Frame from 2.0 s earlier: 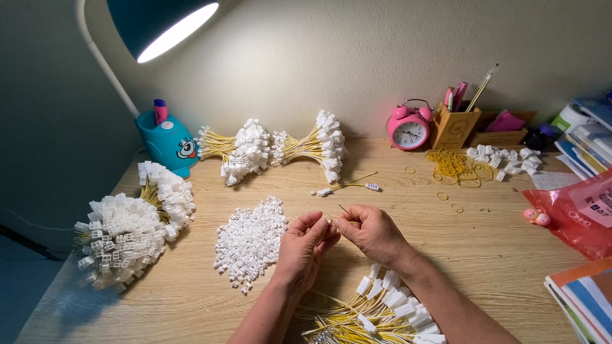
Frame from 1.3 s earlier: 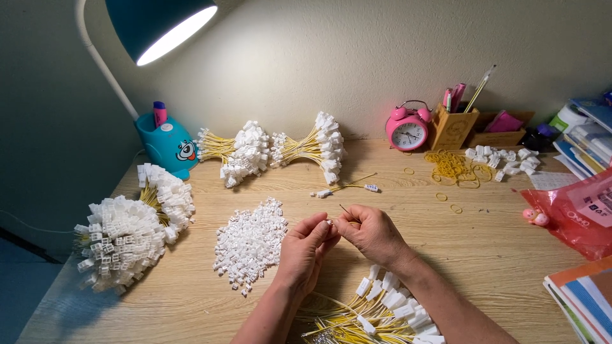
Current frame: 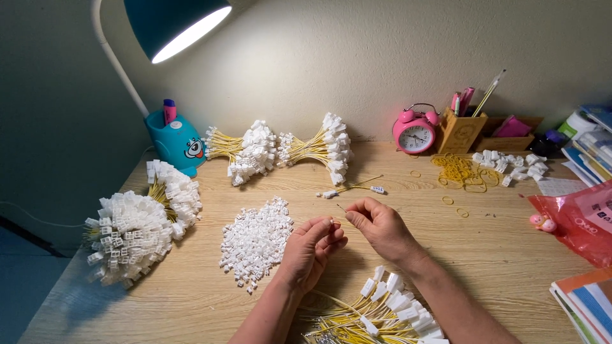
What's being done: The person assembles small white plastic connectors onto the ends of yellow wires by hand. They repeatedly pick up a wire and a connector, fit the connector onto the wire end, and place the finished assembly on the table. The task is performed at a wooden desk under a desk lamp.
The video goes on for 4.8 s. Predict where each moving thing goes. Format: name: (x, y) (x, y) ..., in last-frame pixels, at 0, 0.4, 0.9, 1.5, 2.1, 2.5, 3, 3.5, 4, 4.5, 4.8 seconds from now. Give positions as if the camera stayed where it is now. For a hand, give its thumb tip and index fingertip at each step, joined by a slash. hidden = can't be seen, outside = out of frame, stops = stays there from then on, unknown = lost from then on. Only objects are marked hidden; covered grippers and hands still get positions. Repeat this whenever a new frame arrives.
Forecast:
yellow wire with white plug: (344, 212) (343, 224) (345, 221) (353, 222) (363, 221) (358, 226) (351, 226) (348, 231) (346, 230) (357, 228) (360, 228)
small white connector: (332, 221) (333, 222) (333, 223) (334, 224) (337, 224) (336, 225) (335, 225) (334, 225) (317, 217) hidden hidden
left hand: (331, 220)/(333, 221) (330, 223)/(334, 224) (331, 224)/(334, 224) (332, 225)/(336, 225) (334, 225)/(338, 223) (335, 228)/(337, 226) (334, 226)/(337, 225) (335, 226)/(337, 227) (315, 217)/(322, 219) (318, 220)/(318, 214) (317, 220)/(315, 213)
right hand: (348, 214)/(346, 213) (347, 220)/(351, 229) (348, 221)/(353, 227) (346, 224)/(351, 228) (346, 224)/(349, 228) (341, 226)/(348, 233) (343, 225)/(348, 232) (340, 225)/(345, 232) (366, 225)/(376, 236) (389, 220)/(382, 218) (389, 220)/(387, 210)

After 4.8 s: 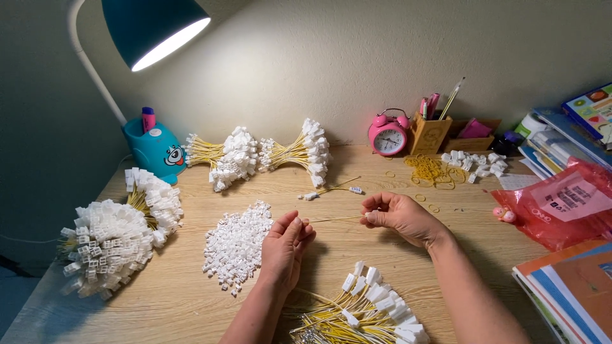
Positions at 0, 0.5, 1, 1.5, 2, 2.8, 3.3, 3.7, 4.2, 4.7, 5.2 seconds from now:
yellow wire with white plug: (328, 300) (328, 300) (328, 300) (328, 300) (325, 271) (342, 227) (333, 228) (323, 232) (325, 231) (318, 246) (318, 234)
left hand: (299, 220)/(297, 214) (299, 222)/(287, 215) (307, 225)/(306, 218) (306, 227)/(305, 214) (328, 233)/(333, 233) (310, 236)/(309, 239) (312, 234)/(310, 239) (318, 236)/(317, 239) (319, 233)/(317, 238) (277, 222)/(275, 219) (279, 246)/(281, 246)
right hand: (366, 217)/(364, 208) (366, 220)/(367, 207) (362, 229)/(359, 214) (322, 288)/(335, 286) (337, 271)/(350, 277) (374, 219)/(367, 217) (358, 226)/(351, 226) (327, 240)/(326, 243) (329, 232)/(332, 236) (326, 256)/(328, 258) (328, 241)/(327, 243)

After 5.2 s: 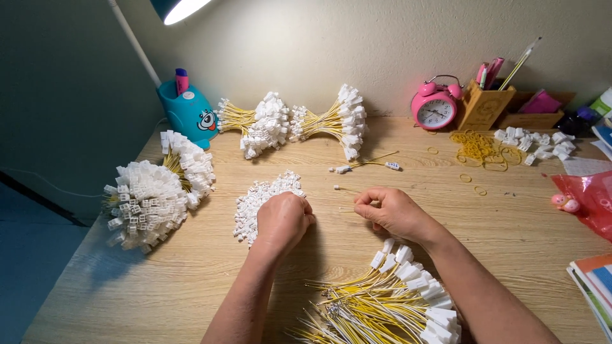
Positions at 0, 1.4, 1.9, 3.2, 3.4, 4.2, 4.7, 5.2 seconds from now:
yellow wire with white plug: (349, 209) (356, 205) (356, 206) (356, 206) (357, 206) (362, 212) stops
small white connector: hidden (340, 203) (344, 207) (346, 207) (346, 208) (349, 213) stops
left hand: (308, 218)/(310, 218) (340, 205)/(345, 195) (341, 208)/(344, 196) (342, 205)/(347, 202) (343, 206)/(348, 204) (346, 210)/(350, 208) (348, 211)/(349, 202) (350, 212)/(349, 199)
right hand: (359, 217)/(358, 219) (359, 209)/(360, 207) (359, 212)/(358, 207) (364, 212)/(361, 208) (363, 213)/(362, 209) (361, 217)/(366, 217) stops

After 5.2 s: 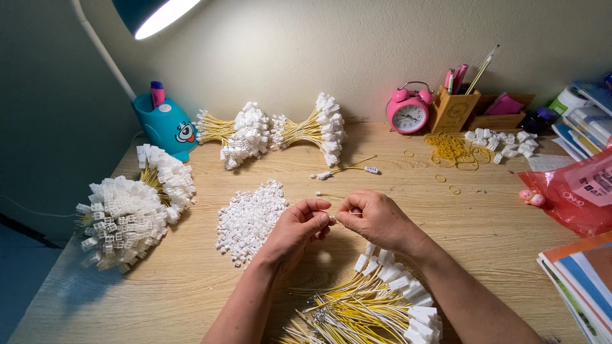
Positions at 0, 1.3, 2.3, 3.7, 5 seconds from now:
yellow wire with white plug: (340, 215) (339, 214) (345, 210) (341, 211) (351, 209)
left hand: (331, 217)/(330, 205) (324, 206)/(328, 212) (325, 208)/(331, 214) (324, 208)/(329, 216) (319, 208)/(320, 214)
right hand: (341, 218)/(342, 220) (334, 217)/(338, 217) (336, 209)/(343, 208) (333, 212)/(339, 213) (386, 209)/(375, 199)

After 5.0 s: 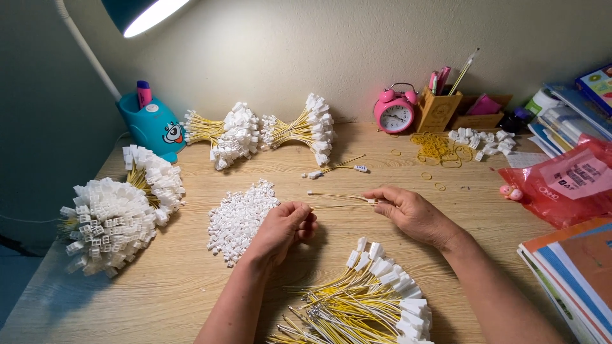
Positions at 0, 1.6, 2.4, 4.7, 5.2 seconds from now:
left hand: (311, 207)/(312, 213) (310, 209)/(313, 216) (312, 212)/(306, 199) unknown
right hand: (376, 206)/(365, 197) (379, 196)/(382, 221) outside unknown

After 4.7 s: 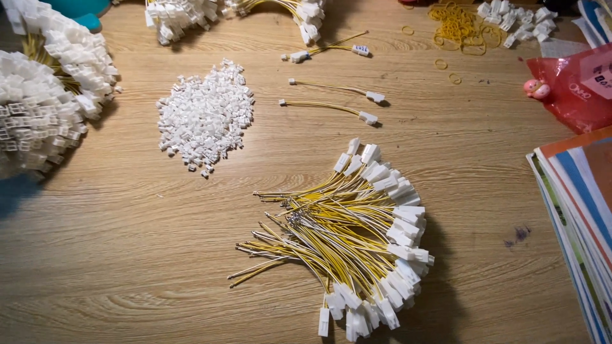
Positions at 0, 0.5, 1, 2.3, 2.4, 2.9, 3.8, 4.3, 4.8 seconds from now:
yellow wire with white plug: hidden hidden hidden (333, 116) (330, 117) (330, 113) (304, 118) (304, 108) (311, 118)

